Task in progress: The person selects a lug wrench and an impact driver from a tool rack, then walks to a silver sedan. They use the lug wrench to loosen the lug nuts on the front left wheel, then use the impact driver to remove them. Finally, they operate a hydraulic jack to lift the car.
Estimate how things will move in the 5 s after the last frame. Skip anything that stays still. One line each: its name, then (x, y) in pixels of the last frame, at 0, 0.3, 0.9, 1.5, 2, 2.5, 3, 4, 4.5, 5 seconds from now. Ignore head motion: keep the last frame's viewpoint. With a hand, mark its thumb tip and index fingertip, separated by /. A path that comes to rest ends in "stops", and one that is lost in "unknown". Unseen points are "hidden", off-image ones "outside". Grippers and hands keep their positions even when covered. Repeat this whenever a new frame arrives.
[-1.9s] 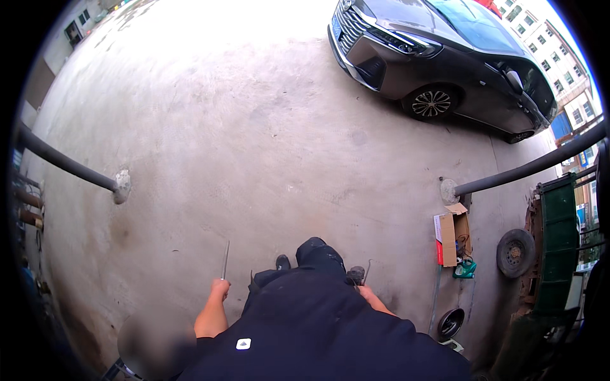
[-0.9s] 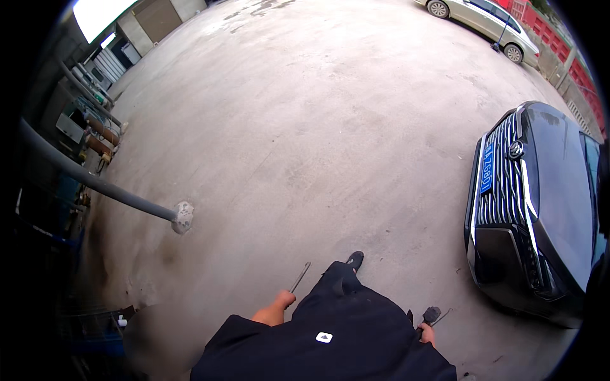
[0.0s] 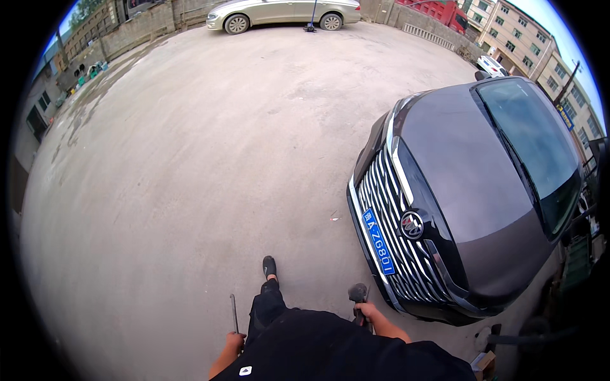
L-shaped metal lug wrench: (236, 329) (227, 273) (233, 144) (264, 95) (289, 59) (311, 46) (320, 39) (329, 29) (331, 21) (337, 21)
black cordless impact driver: (359, 303) (347, 253) (327, 183) (345, 102) (346, 83) (363, 57) (363, 46) (368, 31) (367, 26) (367, 22)
hook pick tool with black handle: (367, 300) (357, 263) (335, 187) (353, 103) (350, 86) (368, 59) (366, 46) (371, 31) (370, 27) (369, 23)
left hand: (244, 335)/(240, 331) (232, 281)/(230, 283) (243, 146)/(240, 146) (267, 97)/(264, 98) (290, 61)/(289, 61) (311, 47)/(311, 47) (321, 39)/(320, 39) (330, 29)/(330, 30) (333, 21)/(332, 22) (339, 21)/(338, 22)
right hand: (356, 308)/(356, 306) (343, 259)/(345, 259) (326, 190)/(326, 193) (340, 104)/(341, 107) (339, 85)/(340, 87) (361, 58)/(362, 60) (360, 46)/(360, 47) (366, 32)/(367, 34) (364, 30)/(364, 31) (366, 23)/(366, 24)

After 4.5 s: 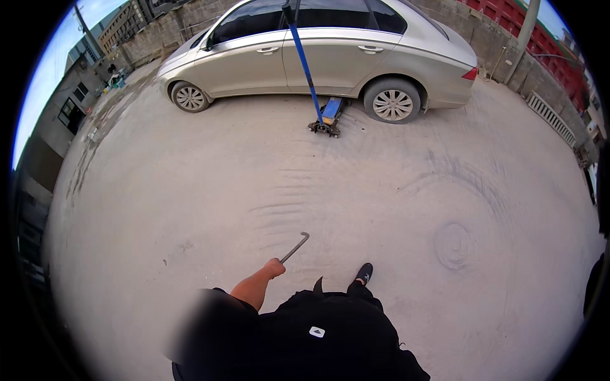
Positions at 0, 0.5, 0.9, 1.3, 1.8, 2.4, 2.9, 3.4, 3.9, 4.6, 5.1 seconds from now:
L-shaped metal lug wrench: (281, 262) (344, 216) (361, 156) (371, 130) (380, 117) (378, 129) stops
black cordless impact driver: (407, 337) (452, 257) (455, 204) (447, 166) (433, 137) (416, 141) (411, 146) (410, 141) stops
hook pick tool with black handle: (417, 337) (461, 257) (461, 206) (451, 165) (433, 136) (418, 139) (414, 143) (399, 118) (402, 109) stops
left hand: (282, 270)/(280, 271) (340, 231)/(339, 230) (358, 167)/(356, 167) (370, 137)/(366, 136) (378, 123)/(376, 122) (377, 135)/(376, 134) (376, 138)/(376, 136) (382, 136)/(382, 135) (391, 131)/(389, 130) (396, 107)/(399, 107) (395, 106)/(398, 107)
right hand: (378, 345)/(379, 344) (447, 257)/(449, 256) (449, 207)/(449, 209) (443, 165)/(444, 169) (431, 139)/(431, 139) (414, 142)/(416, 142) (410, 146)/(412, 148) (399, 118)/(401, 122) (401, 109)/(406, 113) (403, 105)/(405, 107) (402, 109)/(402, 110)

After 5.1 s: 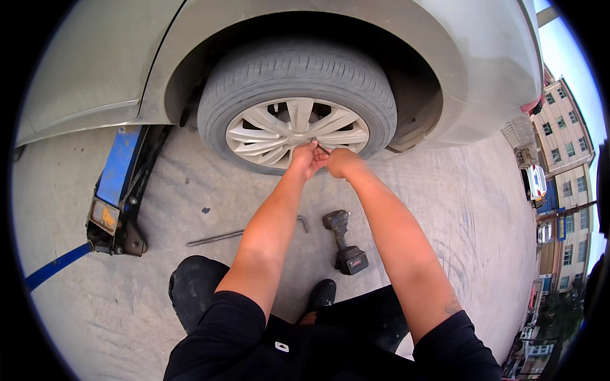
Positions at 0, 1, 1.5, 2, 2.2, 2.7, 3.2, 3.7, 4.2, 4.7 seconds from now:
hook pick tool with black handle: (328, 152) (355, 161) (334, 205) (330, 151) (332, 145) (334, 142) (344, 156) (336, 148) (334, 145) (319, 160)
small gray lug nut cap: (314, 142) (333, 151) (304, 177) (311, 159) (317, 153) (320, 149) (329, 160) (320, 151) (320, 149) (312, 154)
left hand: (314, 140)/(321, 146) (348, 150)/(353, 155) (316, 170)/(319, 171) (310, 137)/(322, 146) (314, 132)/(325, 138) (316, 130)/(324, 136) (327, 141)/(334, 147) (315, 132)/(324, 139) (317, 128)/(325, 135) (309, 135)/(316, 143)
right hand: (340, 166)/(338, 163) (367, 173)/(364, 174) (329, 214)/(343, 219) (329, 159)/(342, 162) (333, 155)/(348, 156) (335, 152)/(347, 155) (342, 169)/(355, 168) (348, 162)/(351, 152) (348, 155)/(351, 152) (328, 175)/(334, 169)

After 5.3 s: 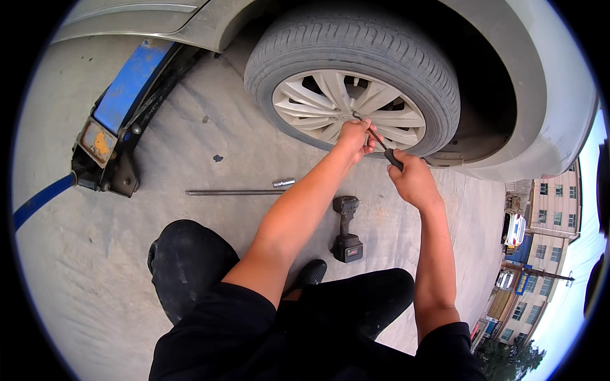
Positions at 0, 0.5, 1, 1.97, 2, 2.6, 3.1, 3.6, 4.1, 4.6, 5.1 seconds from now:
hook pick tool with black handle: (384, 148) (398, 144) (395, 140) (379, 152) (377, 151) (391, 150) (387, 163) (384, 177) (369, 190) (359, 154) (362, 153)
small gray lug nut cap: hidden hidden hidden (359, 116) (359, 116) (359, 116) (363, 127) (366, 156) (338, 171) hidden hidden
left hand: (368, 119)/(373, 129) (377, 118)/(382, 128) (374, 117)/(379, 125) (373, 125)/(372, 136) (371, 124)/(371, 135) (376, 124)/(377, 136) (376, 136)/(375, 147) (371, 129)/(371, 141) (343, 159)/(335, 166) (281, 179)/(277, 175) (341, 133)/(341, 143)
right hand: (394, 168)/(396, 159) (410, 163)/(409, 156) (410, 159)/(411, 155) (383, 170)/(383, 168) (382, 171)/(382, 170) (401, 170)/(399, 168) (396, 183)/(395, 180) (400, 195)/(398, 193) (387, 205)/(383, 201) (371, 173)/(371, 168) (379, 170)/(377, 167)

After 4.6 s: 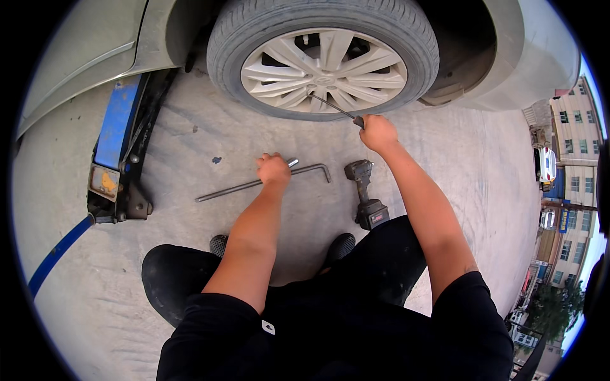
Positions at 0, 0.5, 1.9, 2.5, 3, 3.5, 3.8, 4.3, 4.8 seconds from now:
hook pick tool with black handle: (348, 114) (352, 112) (347, 101) (343, 122) (364, 150) (350, 154) (349, 137) (348, 112) (353, 105)
small gray lug nut cap: hidden hidden (313, 89) (313, 93) (318, 131) hidden hidden hidden hidden
left hand: (282, 163)/(278, 161) (323, 100)/(328, 109) (321, 90)/(331, 96) (324, 100)/(331, 107) (331, 115)/(335, 113) (277, 150)/(279, 147) (274, 153)/(272, 154) (312, 90)/(325, 92) (316, 83)/(328, 89)
right hand: (366, 129)/(366, 124) (374, 124)/(371, 122) (370, 111)/(370, 111) (363, 137)/(364, 136) (387, 163)/(384, 158) (375, 169)/(372, 165) (369, 154)/(367, 150) (361, 127)/(364, 123) (369, 118)/(371, 113)

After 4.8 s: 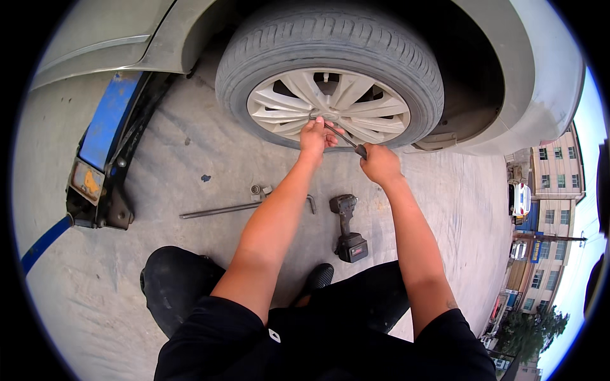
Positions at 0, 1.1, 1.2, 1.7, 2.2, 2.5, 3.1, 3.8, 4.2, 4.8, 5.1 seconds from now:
hook pick tool with black handle: (352, 144) (345, 151) (334, 158) (383, 166) (347, 140) (349, 134) (340, 136) (343, 144) (346, 140) (352, 138) (353, 168)
left hand: (320, 117)/(330, 125) (321, 117)/(328, 129) (317, 119)/(323, 131) (358, 133)/(367, 143) (319, 116)/(328, 122) (320, 113)/(329, 119) (320, 113)/(328, 120) (319, 114)/(328, 121) (321, 115)/(329, 122) (325, 120)/(335, 126) (322, 127)/(325, 130)
right hand: (365, 159)/(367, 154) (357, 169)/(359, 167) (342, 180)/(346, 176) (399, 186)/(400, 184) (366, 159)/(364, 157) (365, 150)/(366, 149) (356, 155)/(356, 153) (362, 160)/(363, 160) (365, 155)/(366, 154) (376, 153)/(375, 150) (378, 181)/(375, 177)

